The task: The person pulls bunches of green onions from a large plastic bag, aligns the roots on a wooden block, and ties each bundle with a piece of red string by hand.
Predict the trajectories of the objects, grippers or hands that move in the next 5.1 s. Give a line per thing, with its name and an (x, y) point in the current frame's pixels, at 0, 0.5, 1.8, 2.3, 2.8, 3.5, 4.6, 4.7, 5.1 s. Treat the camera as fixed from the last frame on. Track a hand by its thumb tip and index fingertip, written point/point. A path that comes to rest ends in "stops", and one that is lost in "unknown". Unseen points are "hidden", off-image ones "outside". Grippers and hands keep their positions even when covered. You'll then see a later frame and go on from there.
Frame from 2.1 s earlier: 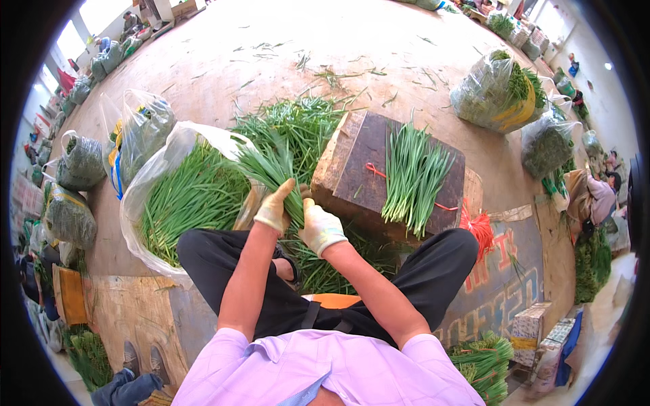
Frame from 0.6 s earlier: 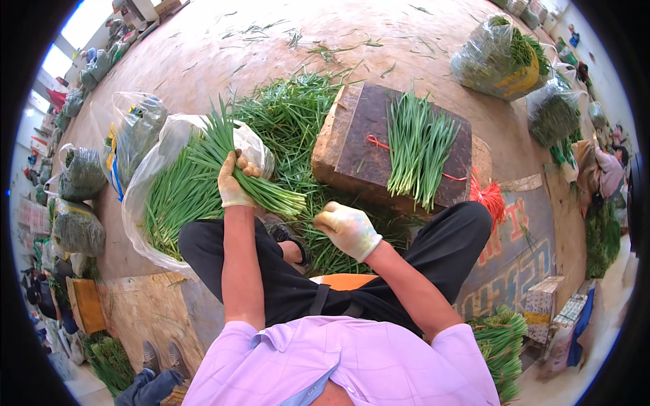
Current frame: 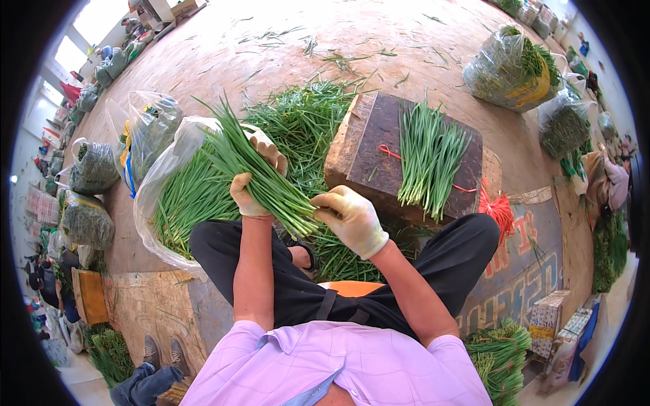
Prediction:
small bunch of green onions: (260, 177) (262, 178) (263, 172) (260, 171) (269, 171) (334, 151) (337, 149) (345, 147) (349, 151)
left hand: (248, 175)/(255, 138) (260, 170)/(266, 139) (258, 159)/(254, 145) (253, 161)/(251, 146) (267, 162)/(266, 145) (320, 180)/(343, 186) (311, 178)/(317, 180) (307, 180)/(313, 177) (318, 175)/(323, 173)
right hand: (320, 213)/(317, 202) (307, 201)/(305, 195) (442, 157)/(432, 152) (332, 197)/(338, 171) (321, 190)/(335, 163) (344, 188)/(342, 186) (339, 195)/(335, 188) (338, 187)/(334, 179) (346, 184)/(334, 176)

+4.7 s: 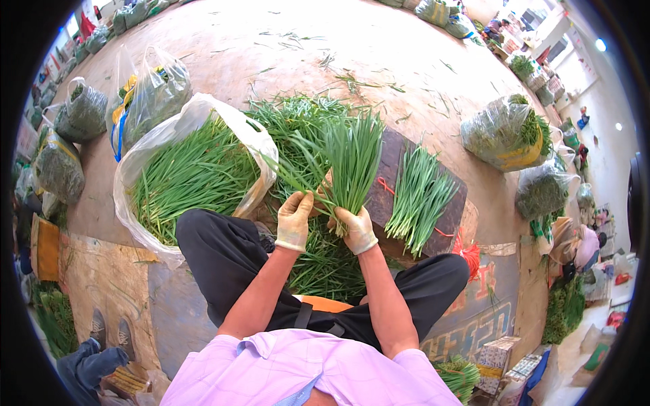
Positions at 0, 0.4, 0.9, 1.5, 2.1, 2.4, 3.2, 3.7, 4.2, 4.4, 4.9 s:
small bunch of green onions: (351, 173) (355, 177) (367, 178) (381, 175) (327, 178) (342, 191) (411, 201) (413, 204) hidden hidden hidden
left hand: (308, 195)/(314, 193) (321, 193)/(325, 192) (319, 208)/(328, 205) (310, 232)/(284, 219) (303, 210)/(309, 211) (341, 220)/(337, 210) (415, 205)/(419, 178) (423, 212)/(422, 180) (428, 219)/(427, 188) (331, 194)/(329, 168) (172, 222)/(155, 187)
right hand: (336, 208)/(332, 200) (344, 207)/(333, 197) (348, 205)/(343, 197) (364, 192)/(361, 190) (313, 229)/(319, 215) (331, 240)/(343, 223) (388, 240)/(391, 246) (377, 260)/(374, 253) (377, 263)/(379, 252) (364, 292)/(358, 282) (348, 291)/(346, 281)

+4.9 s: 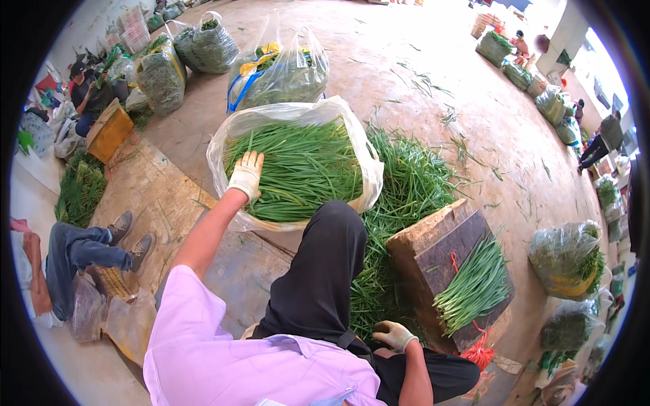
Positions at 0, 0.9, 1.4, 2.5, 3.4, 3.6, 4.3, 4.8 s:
thick bunch of green onions: hidden (296, 141) (330, 172) (327, 169) (324, 166) (326, 167) (321, 171) (321, 170)
left hand: (258, 191)/(260, 153) (266, 161)/(260, 147) (306, 211)/(300, 184) (313, 173)/(323, 181) (324, 182)/(329, 184) (317, 183)/(318, 188) (317, 192)/(318, 189) (318, 188)/(312, 182)
right hand: (374, 336)/(376, 327) (323, 221)/(325, 214) (310, 185)/(311, 189) (317, 192)/(330, 180) (318, 196)/(332, 178) (322, 196)/(329, 185) (322, 194)/(328, 190) (315, 195)/(327, 187)

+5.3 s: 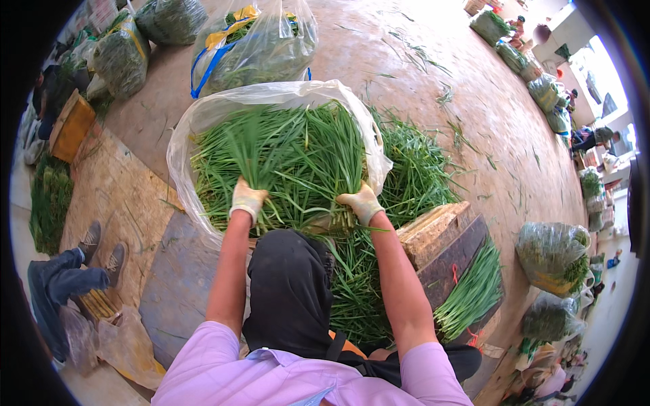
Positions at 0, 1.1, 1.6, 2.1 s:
thick bunch of green onions: (343, 167) (420, 247) (405, 279) (398, 247)
left hand: (267, 192)/(258, 175) (395, 300)/(409, 279) (423, 243)/(433, 229) (412, 213)/(420, 207)
right hand: (340, 196)/(344, 183) (421, 317)/(414, 283) (408, 325)/(397, 287) (420, 261)/(426, 251)

